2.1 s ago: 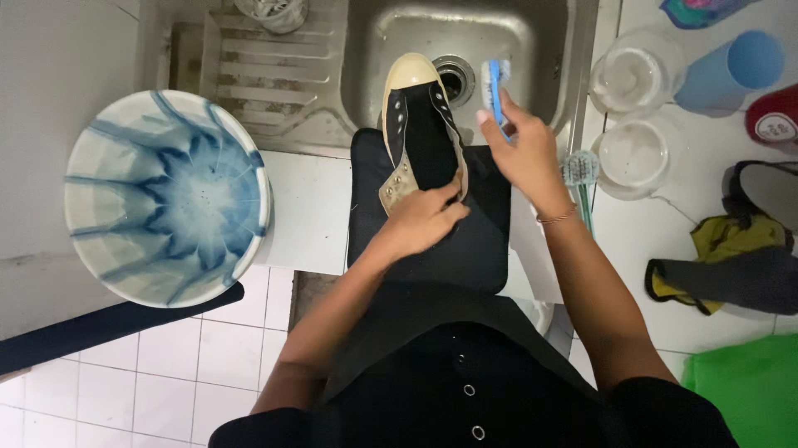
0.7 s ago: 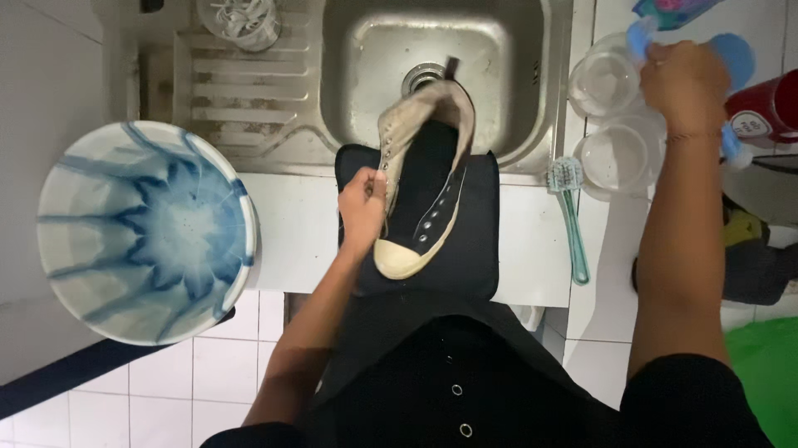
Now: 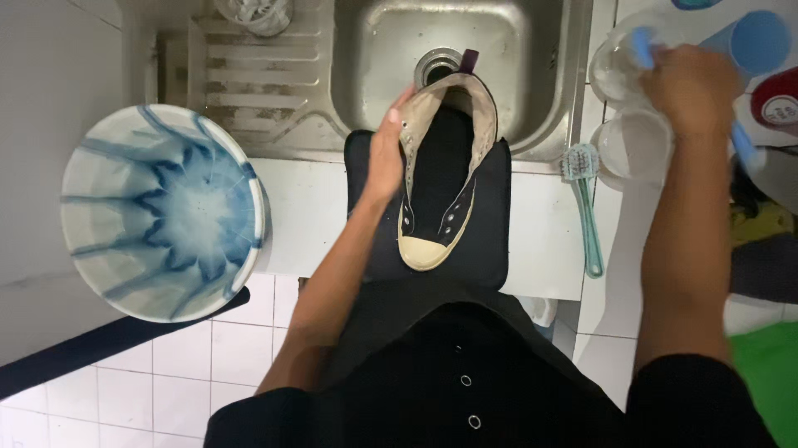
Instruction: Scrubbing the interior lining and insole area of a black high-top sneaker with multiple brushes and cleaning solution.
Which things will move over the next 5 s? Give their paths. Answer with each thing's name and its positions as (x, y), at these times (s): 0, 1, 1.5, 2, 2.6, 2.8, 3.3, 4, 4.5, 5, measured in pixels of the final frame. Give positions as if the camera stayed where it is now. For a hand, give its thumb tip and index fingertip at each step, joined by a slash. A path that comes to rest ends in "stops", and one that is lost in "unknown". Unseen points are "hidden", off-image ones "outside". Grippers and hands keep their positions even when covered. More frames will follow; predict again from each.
black high-top sneaker: (443, 169) (445, 159) (455, 145) (445, 154) (449, 161) (445, 163) (448, 162) (451, 163) (445, 166) (442, 162)
blue scrub brush: (696, 100) (432, 193) (437, 166) (428, 186) (622, 172) (634, 234) (547, 214) (540, 234) stops
teal scrub brush: (586, 209) (586, 209) (586, 209) (586, 209) (586, 209) (586, 209) (603, 205) (683, 188) (625, 186) (428, 194)
left hand: (394, 115)/(414, 93) (375, 112)/(396, 81) (385, 111)/(404, 84) (382, 110)/(399, 81) (415, 127)/(406, 128) (402, 120)/(402, 140) (394, 113)/(398, 145) (417, 97)/(426, 79) (400, 100)/(407, 85) (382, 99)/(404, 97)
right hand: (652, 81)/(654, 72) (417, 193)/(412, 152) (404, 150)/(403, 113) (410, 183)/(409, 146) (576, 195)/(576, 196) (612, 226)/(613, 225) (566, 199)/(573, 199) (651, 187)/(660, 153) (599, 202)/(602, 186) (427, 220)/(418, 178)

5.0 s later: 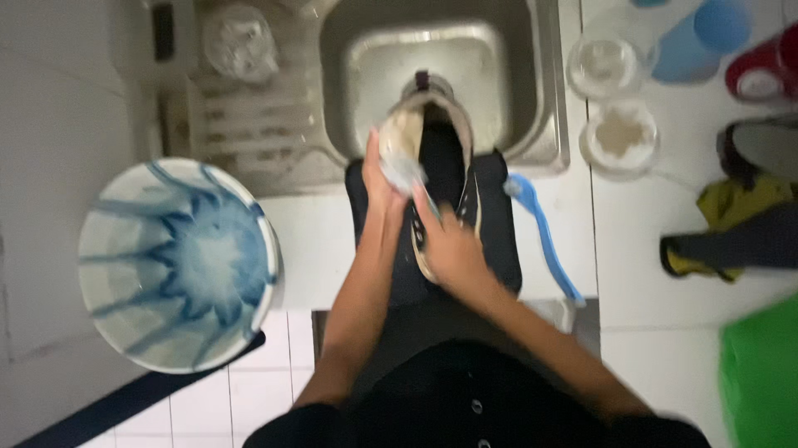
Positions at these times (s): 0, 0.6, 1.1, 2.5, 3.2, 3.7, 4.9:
black high-top sneaker: (439, 180) (444, 179) (443, 173) (453, 169) (446, 172) (450, 171) (443, 186)
teal scrub brush: (431, 212) (429, 199) (439, 178) (439, 171) (440, 208) (445, 157) (477, 203)
left hand: (375, 130)/(395, 125) (385, 129)/(401, 133) (389, 138)/(387, 104) (380, 142)/(407, 127) (374, 146)/(403, 130) stops
right hand: (433, 238)/(419, 199) (430, 228)/(422, 180) (431, 198)/(438, 157) (433, 194)/(423, 145) (436, 229)/(428, 188) (439, 183)/(441, 137) (474, 213)/(465, 185)

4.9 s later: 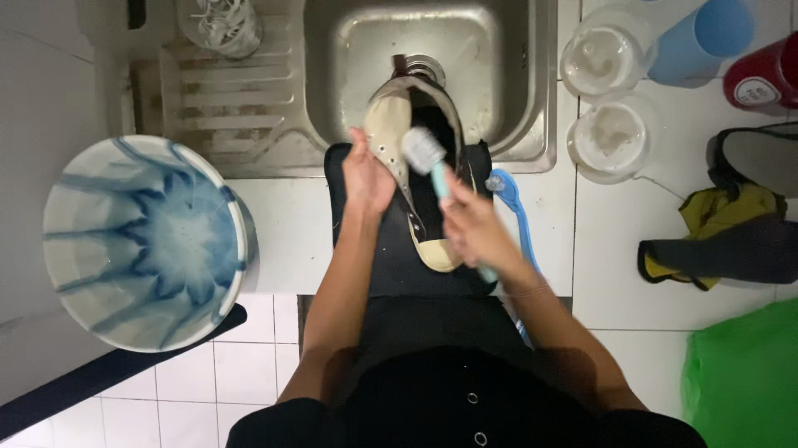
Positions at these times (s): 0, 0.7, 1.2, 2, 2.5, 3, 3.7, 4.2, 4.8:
black high-top sneaker: (424, 174) (432, 168) (434, 160) (430, 156) (435, 170) (433, 165) (436, 166) (430, 165) (430, 175)
teal scrub brush: (448, 199) (443, 203) (426, 164) (421, 213) (420, 189) (434, 238) (660, 164) (697, 126) (440, 143)
left hand: (353, 130)/(383, 115) (369, 124)/(393, 110) (365, 128)/(395, 115) (361, 119)/(392, 105) (369, 123)/(385, 91) (364, 120)/(377, 91) (405, 185)/(405, 167) stops
right hand: (449, 207)/(443, 175) (448, 226)/(445, 192) (430, 186)/(427, 149) (429, 243)/(421, 200) (420, 212)/(418, 175) (442, 262)/(438, 224) (649, 181)/(652, 159) (784, 136)/(753, 123) (459, 82)/(452, 118)

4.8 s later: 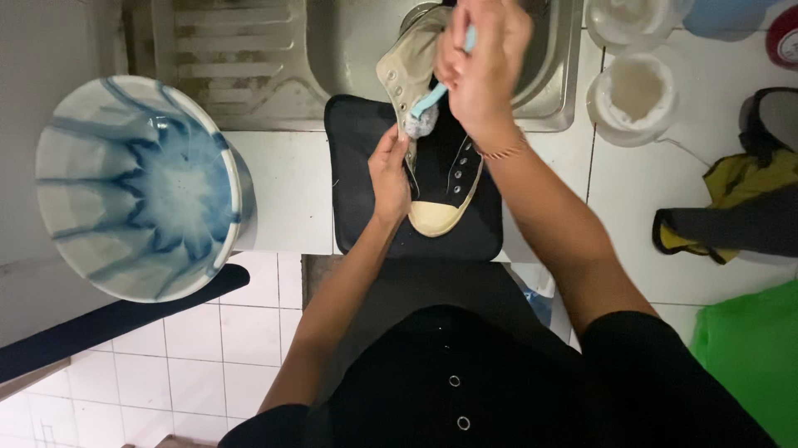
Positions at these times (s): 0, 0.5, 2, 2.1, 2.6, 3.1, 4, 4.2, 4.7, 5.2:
teal scrub brush: (446, 82) (425, 107) (420, 134) (423, 102) (416, 119) (419, 140) (488, 174) (501, 213) (478, 232) (451, 204)
left hand: (406, 141)/(409, 121) (387, 132)/(411, 114) (460, 217)/(402, 153) (460, 213)/(401, 155) (462, 220)/(403, 156) (460, 222)/(402, 151) (423, 194)/(416, 198) (418, 183)/(414, 198) (406, 181)/(413, 194) (402, 177)/(395, 153)
right hand: (471, 7)/(461, 52) (443, 13)/(431, 57) (404, 51)/(412, 94) outside/(428, 42) (423, 22)/(416, 65) (399, 60)/(411, 109) (503, 162)/(492, 161) (522, 251)/(502, 220) (499, 273)/(486, 229) (456, 237)/(449, 198)

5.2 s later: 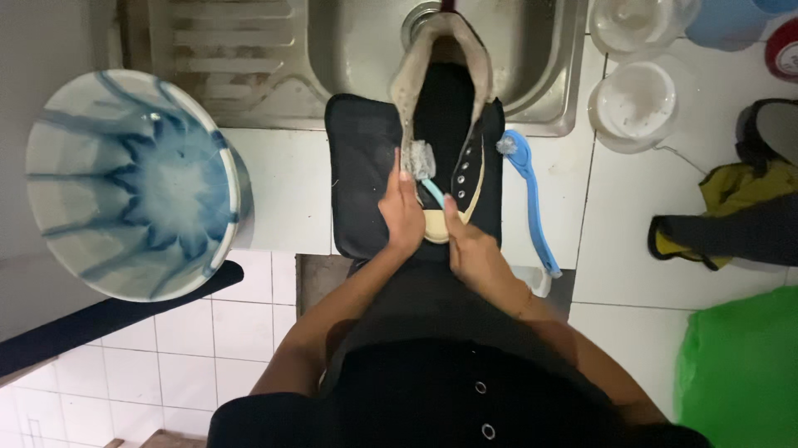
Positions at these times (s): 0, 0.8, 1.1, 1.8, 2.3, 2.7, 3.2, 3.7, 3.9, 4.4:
teal scrub brush: (449, 208) (439, 215) (435, 173) (432, 200) (433, 133) (431, 123) (423, 175) (467, 201) (539, 178) (527, 190)
left hand: (401, 180)/(394, 156) (394, 180)/(397, 161) (400, 180)/(398, 160) (384, 81)/(391, 78) (395, 83)/(413, 92) (396, 72)/(411, 80) (381, 85)/(401, 77) (384, 100)/(387, 89) (433, 97)/(417, 72) (444, 80)/(431, 58)
right hand: (453, 241)/(447, 203) (454, 258)/(442, 216) (444, 207)/(435, 162) (441, 240)/(432, 189) (436, 177)/(436, 124) (431, 176)/(436, 114) (427, 220)/(421, 161) (477, 233)/(467, 201) (512, 215)/(526, 181) (510, 216)/(512, 206)

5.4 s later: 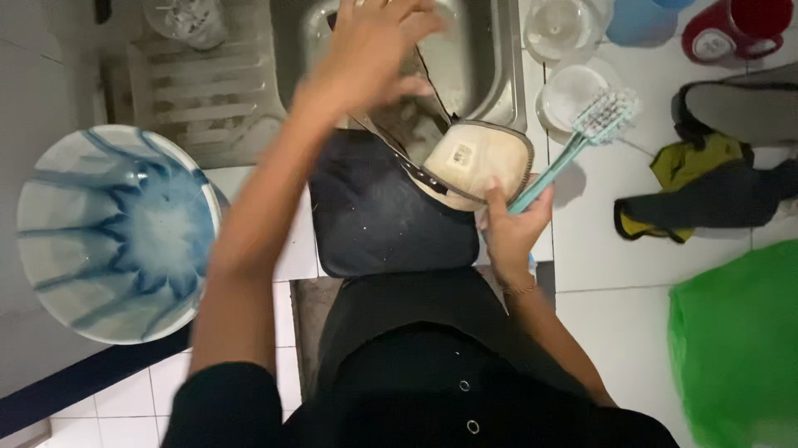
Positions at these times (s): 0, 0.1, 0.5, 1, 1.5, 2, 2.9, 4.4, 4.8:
black high-top sneaker: (418, 134) (420, 135) (424, 148) (396, 168) (397, 164) (396, 162) (399, 168) (380, 151) (383, 155)
teal scrub brush: (557, 165) (563, 171) (665, 136) outside (570, 76) (604, 127) (397, 93) (400, 150) (390, 155)
left hand: (427, 106)/(447, 46) (406, 108)/(442, 47) (361, 116)/(340, 108) (391, 229)/(376, 235) (371, 77)/(413, 59) (333, 43)/(381, 12) (340, 53)/(391, 40) (311, 37)/outside (315, 33)/(334, 1)
right hand: (493, 186)/(517, 187) (500, 192)/(521, 193) (567, 153)/(634, 143) (382, 35)/(395, 29) (562, 115)/(580, 95) (611, 157)/(599, 151) (405, 132)/(396, 98) (410, 187)/(388, 138) (399, 193)/(371, 142)

